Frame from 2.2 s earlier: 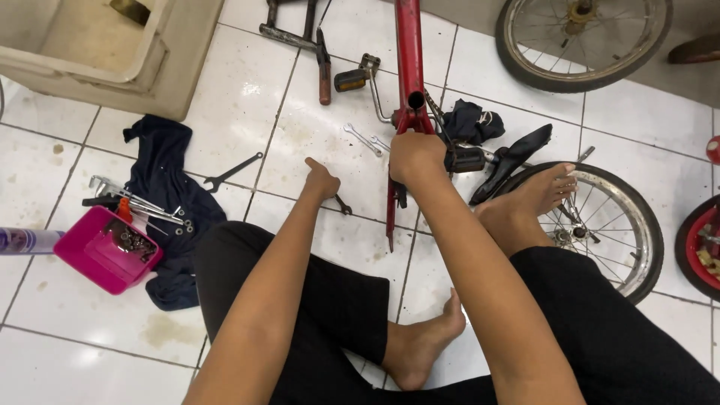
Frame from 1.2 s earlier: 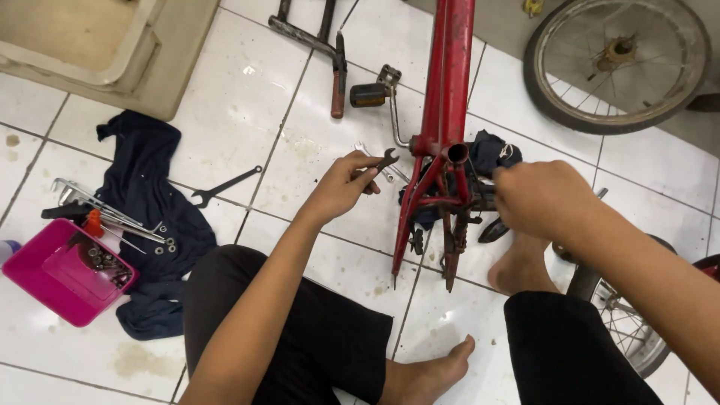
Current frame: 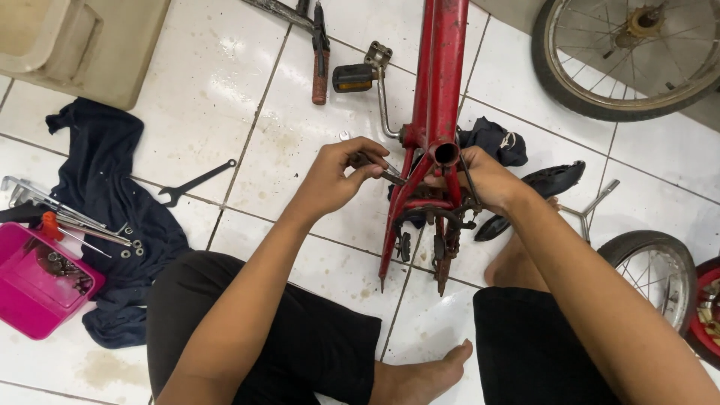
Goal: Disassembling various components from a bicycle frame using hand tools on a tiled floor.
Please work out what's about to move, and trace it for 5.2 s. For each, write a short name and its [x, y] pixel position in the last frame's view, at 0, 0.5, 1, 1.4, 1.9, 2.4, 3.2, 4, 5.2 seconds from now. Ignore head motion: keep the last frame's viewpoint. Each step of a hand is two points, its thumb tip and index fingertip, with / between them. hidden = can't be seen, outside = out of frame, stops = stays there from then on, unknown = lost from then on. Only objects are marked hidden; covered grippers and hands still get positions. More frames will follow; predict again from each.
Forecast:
dark double open-end wrench: [380, 171] [377, 171] [357, 205] stops
silver combination wrench: [370, 158] [370, 158] [370, 158] [359, 164] [365, 134] [394, 156] [399, 150] [398, 165] [390, 157]
left hand: [380, 169]/[387, 154] [361, 159]/[370, 151] [357, 167]/[371, 147] [357, 164]/[357, 162] [367, 125]/[369, 123] [394, 147]/[391, 142] [405, 158]/[401, 150] [406, 167]/[411, 164] [358, 134]/[382, 148]
right hand: [431, 181]/[433, 177] [426, 178]/[430, 178] [433, 164]/[433, 170] [476, 166]/[465, 167] [490, 155]/[487, 148] [472, 150]/[467, 143] [428, 180]/[432, 178] [460, 133]/[434, 146] [419, 180]/[416, 164]

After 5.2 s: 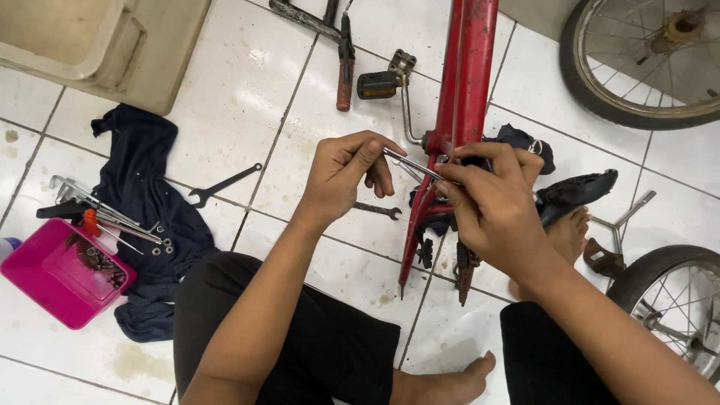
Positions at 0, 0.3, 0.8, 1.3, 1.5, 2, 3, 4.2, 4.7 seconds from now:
silver combination wrench: [412, 164] [409, 166] [399, 162] [405, 146] [414, 160] [419, 163] [431, 161] [433, 160] [443, 150]
left hand: [379, 141]/[403, 155] [377, 134]/[394, 159] [366, 128]/[386, 143] [371, 138]/[395, 131] [383, 148]/[406, 152] [405, 148]/[420, 146] [425, 155]/[431, 126] [449, 191]/[444, 183] [452, 185]/[456, 168]
right hand: [440, 188]/[437, 171] [434, 203]/[435, 168] [428, 198]/[431, 172] [494, 160]/[485, 151] [469, 178]/[467, 172] [452, 188]/[453, 184] [456, 189]/[456, 187] [488, 181]/[488, 205] [501, 140]/[460, 163]

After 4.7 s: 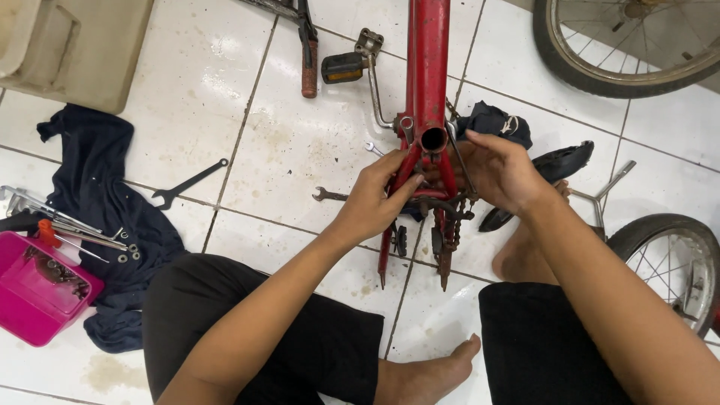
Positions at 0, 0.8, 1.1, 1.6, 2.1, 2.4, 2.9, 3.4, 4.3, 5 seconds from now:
silver combination wrench: [411, 138] [412, 141] [407, 145] [461, 148] [471, 156] [465, 155] [468, 157] [471, 154] [445, 159] [434, 179]
left hand: [421, 175]/[425, 157] [415, 181]/[408, 179] [415, 188]/[410, 187] [426, 201]/[419, 189] [435, 226]/[419, 182] [438, 225]/[426, 181] [431, 225]/[425, 186] [433, 224]/[424, 177] [449, 226]/[399, 142] [457, 230]/[406, 131]
right hand: [469, 126]/[431, 152] [418, 160]/[425, 162] [420, 159]/[425, 162] [441, 169]/[446, 165] [477, 140]/[470, 140] [471, 141]/[468, 142] [464, 157]/[464, 155] [462, 157]/[464, 162] [455, 128]/[463, 103] [472, 133]/[461, 124]

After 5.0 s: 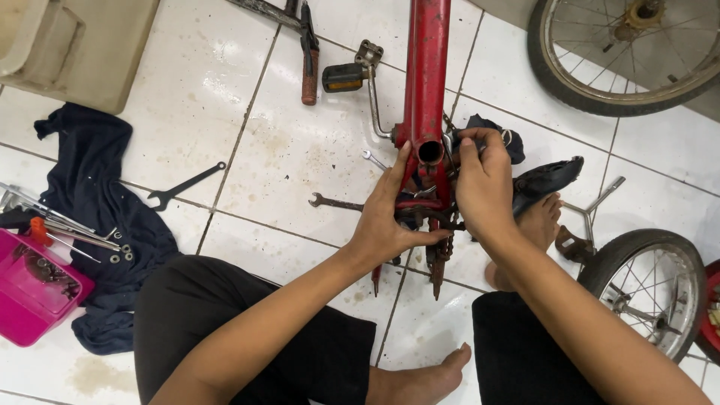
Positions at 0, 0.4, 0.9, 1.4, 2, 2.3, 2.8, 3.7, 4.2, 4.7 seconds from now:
silver combination wrench: [433, 187] [431, 186] [440, 178] [445, 173] [449, 182] hidden hidden [468, 182] [455, 167] [443, 164]
left hand: [455, 238]/[408, 139] [455, 246]/[410, 140] [452, 246]/[412, 140] [448, 228]/[418, 176] [451, 223]/[407, 196] [444, 220]/[402, 198] [438, 217]/[397, 198] [437, 218]/[405, 183] [437, 225]/[419, 187] [437, 224]/[420, 188]
right hand: [471, 143]/[461, 135] [460, 144]/[446, 135] [458, 135]/[439, 139] [461, 152]/[451, 158] [470, 164]/[450, 172] [471, 159]/[457, 150] [443, 214]/[442, 231] [484, 185]/[478, 189] [457, 165]/[453, 174] [447, 157]/[445, 164]

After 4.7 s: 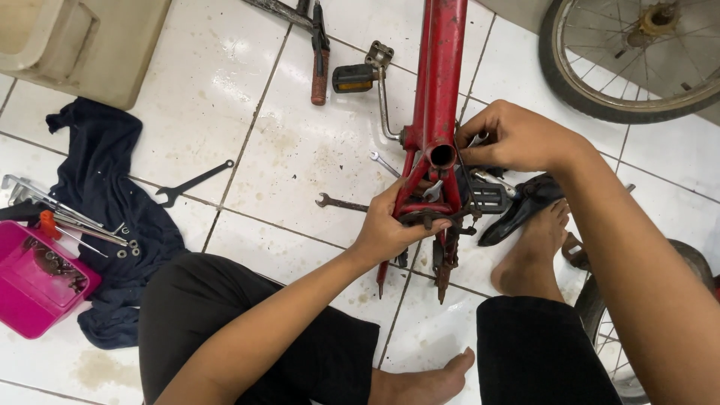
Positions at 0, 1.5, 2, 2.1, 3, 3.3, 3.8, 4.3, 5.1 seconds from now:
silver combination wrench: [456, 164] [458, 149] [457, 148] [456, 149] [464, 164] [465, 166] [440, 181] [472, 178] [467, 189]
left hand: [449, 225]/[433, 188] [447, 227]/[440, 189] [444, 226]/[439, 193] [445, 226]/[442, 188] [442, 232]/[441, 195] [443, 229]/[435, 208] [444, 230]/[436, 191] [444, 234]/[435, 215] [451, 230]/[442, 186]
right hand: [460, 157]/[458, 165] [462, 160]/[452, 140] [466, 139]/[459, 125] [462, 140]/[455, 123] [487, 151]/[478, 162] [488, 152]/[470, 163] [459, 132]/[442, 144] [504, 170]/[484, 179] [471, 179]/[460, 191]

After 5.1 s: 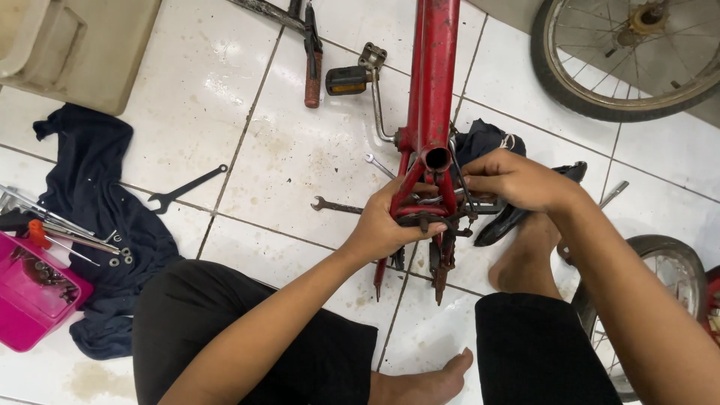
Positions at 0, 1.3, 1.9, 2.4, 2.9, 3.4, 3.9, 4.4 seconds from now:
left hand: [447, 231]/[437, 188] [446, 232]/[436, 185] [441, 234]/[433, 191] [437, 235]/[429, 212] [438, 232]/[434, 200] [440, 232]/[432, 194] [445, 230]/[434, 186] [448, 233]/[436, 189]
right hand: [466, 180]/[455, 192] [471, 178]/[470, 185] [466, 167]/[458, 185] [479, 186]/[466, 202] [460, 182]/[465, 204] [447, 211]/[451, 238] [477, 199]/[469, 200] [474, 184]/[468, 192]

